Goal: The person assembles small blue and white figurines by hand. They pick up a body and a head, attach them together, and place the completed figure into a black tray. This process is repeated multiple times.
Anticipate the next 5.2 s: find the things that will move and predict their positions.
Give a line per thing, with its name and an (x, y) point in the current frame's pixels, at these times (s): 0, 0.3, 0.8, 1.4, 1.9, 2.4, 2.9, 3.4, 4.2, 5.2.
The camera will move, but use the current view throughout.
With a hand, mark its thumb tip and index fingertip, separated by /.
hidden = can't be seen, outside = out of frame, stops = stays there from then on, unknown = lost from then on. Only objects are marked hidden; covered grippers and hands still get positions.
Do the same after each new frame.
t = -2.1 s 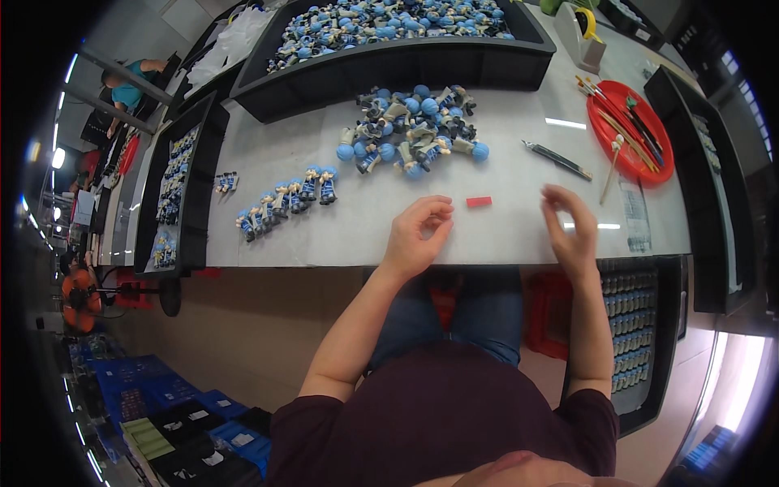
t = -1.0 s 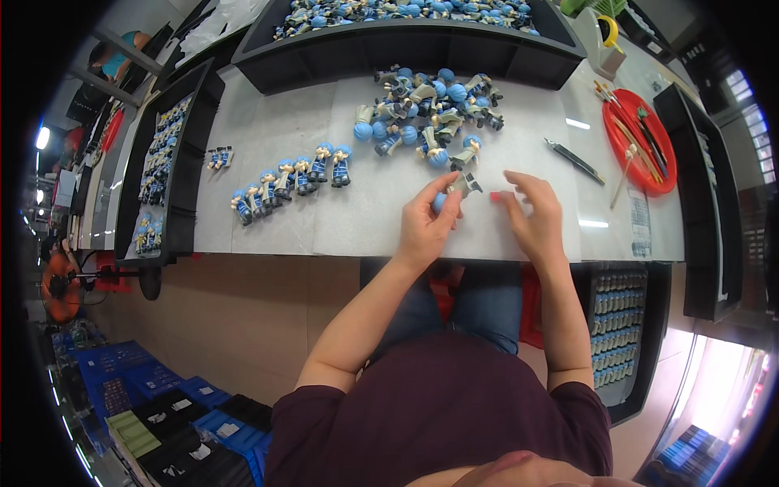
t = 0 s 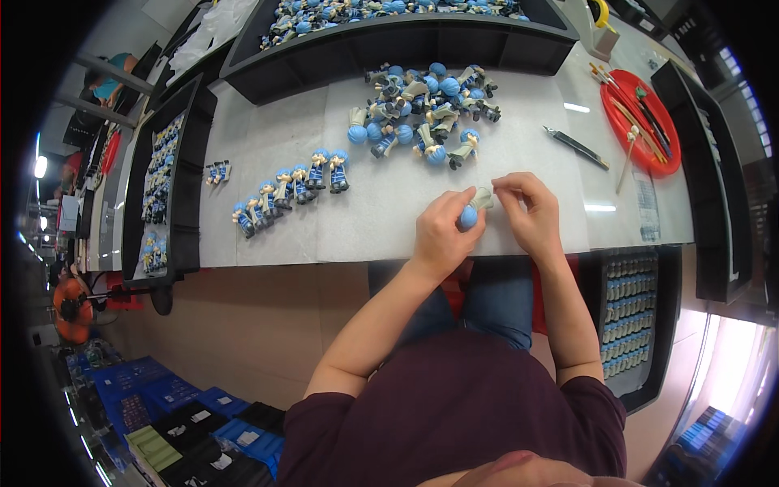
blue-haired figurine: (476, 207) (478, 213) (476, 214) (476, 217) (476, 215) (477, 213) (477, 211) (475, 214) (476, 215) (468, 191)
small red block: (495, 190) (499, 191) (498, 195) (504, 198) (501, 196) (506, 192) (514, 179) (502, 197) (503, 196) (520, 180)
left hand: (481, 212)/(474, 191) (482, 214)/(476, 193) (483, 215)/(479, 194) (483, 216)/(479, 195) (483, 216)/(479, 195) (485, 215)/(479, 194) (483, 215)/(480, 193) (482, 217)/(480, 194) (483, 216)/(480, 195) (465, 201)/(455, 165)
right hand: (502, 190)/(498, 178) (501, 189)/(506, 174) (498, 191)/(513, 186) (497, 194)/(515, 191) (497, 194)/(515, 191) (497, 191)/(517, 190) (514, 180)/(525, 176) (497, 195)/(512, 181) (498, 195)/(514, 185) (491, 198)/(482, 185)

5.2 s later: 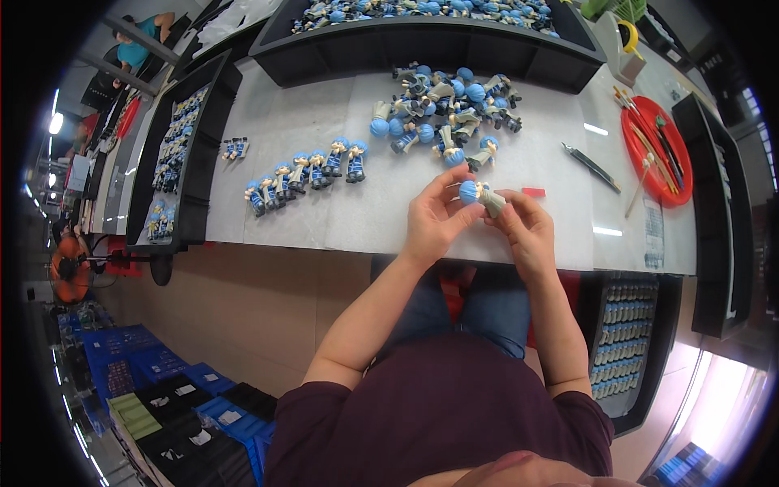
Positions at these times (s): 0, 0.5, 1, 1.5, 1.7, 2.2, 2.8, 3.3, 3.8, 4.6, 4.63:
blue-haired figurine: (482, 196) (481, 201) (480, 200) (482, 203) (482, 204) (477, 199) (476, 201) (476, 196) (481, 208) (597, 413) (594, 412)
left hand: (477, 206)/(472, 170) (464, 192)/(468, 172) (464, 194)/(468, 173) (466, 195)/(472, 173) (465, 196)/(472, 174) (460, 192)/(464, 174) (460, 194)/(466, 172) (461, 196)/(462, 172) (468, 211)/(465, 191) (425, 178)/(430, 167) (425, 178)/(430, 167)
right hand: (503, 206)/(496, 193) (480, 230)/(499, 200) (481, 227)/(499, 196) (475, 234)/(502, 196) (473, 234)/(502, 197) (480, 224)/(497, 195) (477, 228)/(498, 196) (487, 220)/(500, 195) (492, 222)/(503, 201) (596, 416)/(603, 413) (592, 416)/(600, 412)

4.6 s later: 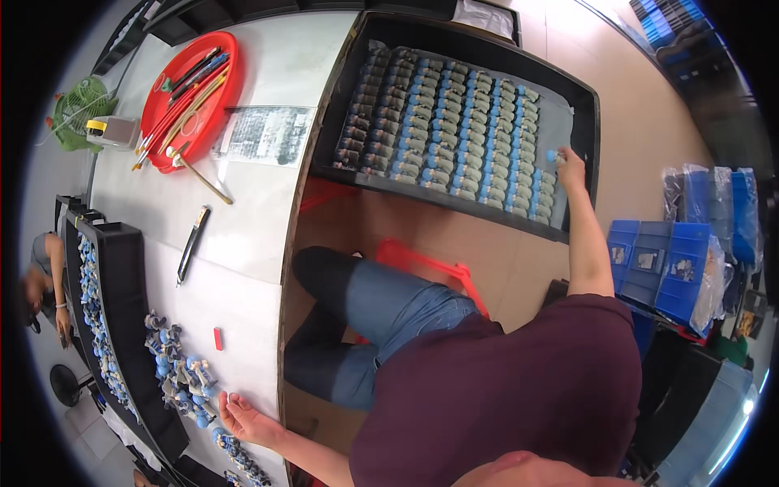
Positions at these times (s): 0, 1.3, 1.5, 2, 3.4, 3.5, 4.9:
blue-haired figurine: hidden hidden (198, 371) (226, 389) (231, 383) (231, 383) hidden
left hand: (227, 406)/(221, 396) (239, 382)/(231, 377) (235, 386)/(227, 378) (223, 406)/(211, 392) (222, 397)/(214, 380) (223, 398)/(214, 381) (224, 424)/(208, 433)
right hand: (561, 161)/(559, 149) (214, 365)/(197, 384) (204, 367)/(183, 378) (237, 397)/(223, 382) (249, 404)/(226, 381) (249, 403)/(226, 381) (245, 397)/(226, 390)

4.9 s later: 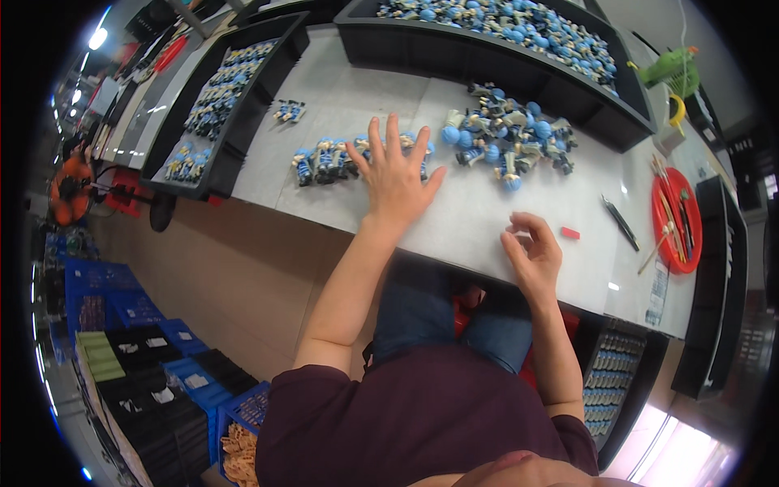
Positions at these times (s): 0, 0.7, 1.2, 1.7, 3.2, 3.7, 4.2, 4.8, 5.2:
blue-haired figurine: (511, 172) (512, 176) (521, 204) (509, 212) (498, 216) (503, 213) (501, 206) (503, 207) (509, 217)
bunch of blue-haired figurines: (344, 159) (319, 157) (329, 150) (322, 150) stops
left hand: (437, 165)/(425, 133) (387, 157)/(372, 127) (312, 150)/(274, 141) (488, 201)/(498, 185) (482, 184)/(500, 186) (488, 187)/(502, 185) (485, 201)/(494, 174) (490, 205)/(498, 178) (504, 217)/(507, 194)
right hand: (505, 236)/(516, 214) (513, 192)/(528, 175) (513, 214)/(517, 190) (495, 214)/(502, 207) (512, 233)/(509, 218) (517, 231)/(514, 216) (509, 231)/(528, 208) (510, 231)/(526, 210) (569, 235)/(576, 219)

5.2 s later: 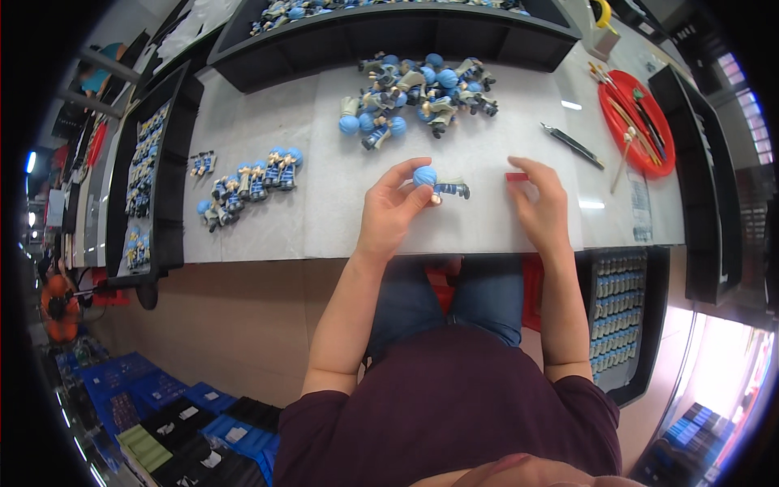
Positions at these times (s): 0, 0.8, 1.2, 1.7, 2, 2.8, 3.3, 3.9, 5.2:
small red block: (517, 177) (502, 190) (486, 180) hidden hidden hidden hidden (528, 154) (528, 154)
blue-haired figurine: (438, 185) (461, 191) (463, 193) (462, 193) (461, 191) (462, 192) (462, 190) (271, 190) hidden
left hand: (431, 189)/(429, 162) (468, 212)/(459, 185) (473, 212)/(461, 191) (473, 210)/(461, 193) (471, 207)/(461, 191) (472, 205)/(460, 190) (471, 205)/(458, 190) (270, 185)/(261, 173) (361, 437)/(379, 368)
right hand: (516, 179)/(517, 160) (506, 190)/(502, 178) (488, 184)/(497, 166) (477, 183)/(495, 176) (478, 177)/(495, 174) (484, 173)/(498, 175) (516, 148)/(532, 141) (516, 190)/(523, 176) (511, 198)/(517, 187)

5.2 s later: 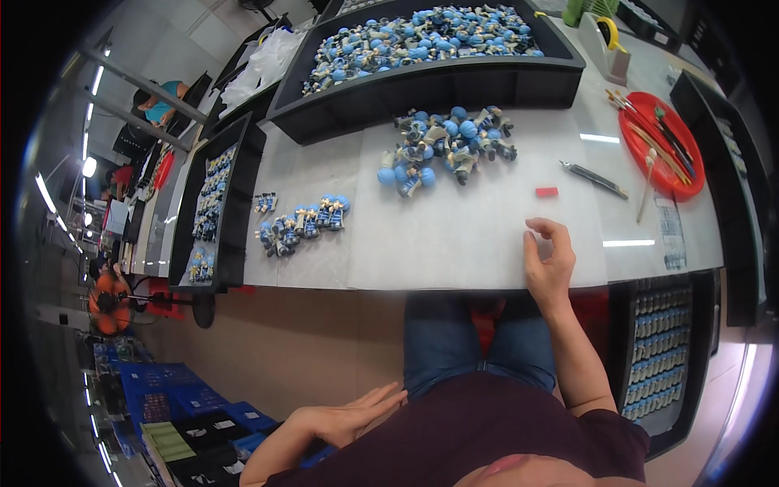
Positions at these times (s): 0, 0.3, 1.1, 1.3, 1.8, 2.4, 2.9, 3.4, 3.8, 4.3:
blue-haired figurine: (387, 168) (387, 168) (387, 168) (387, 168) (408, 207) (463, 228) (462, 227) (460, 226) (460, 228) (461, 233)
left hand: (375, 453)/(404, 393) (388, 457)/(404, 394) (371, 334)/(377, 297) (384, 205)/(385, 178) (389, 195)/(396, 184) (445, 220)/(455, 203) (443, 222)/(452, 204) (443, 219)/(451, 207) (446, 224)/(450, 205) (438, 220)/(451, 206)
right hand: (532, 236)/(537, 225) (533, 236)/(536, 225) (536, 230)/(540, 219) (541, 229)/(544, 220) (528, 236)/(531, 226) (464, 248)/(476, 219) (464, 250)/(475, 221) (466, 247)/(475, 222) (467, 248)/(475, 223) (459, 260)/(476, 225)

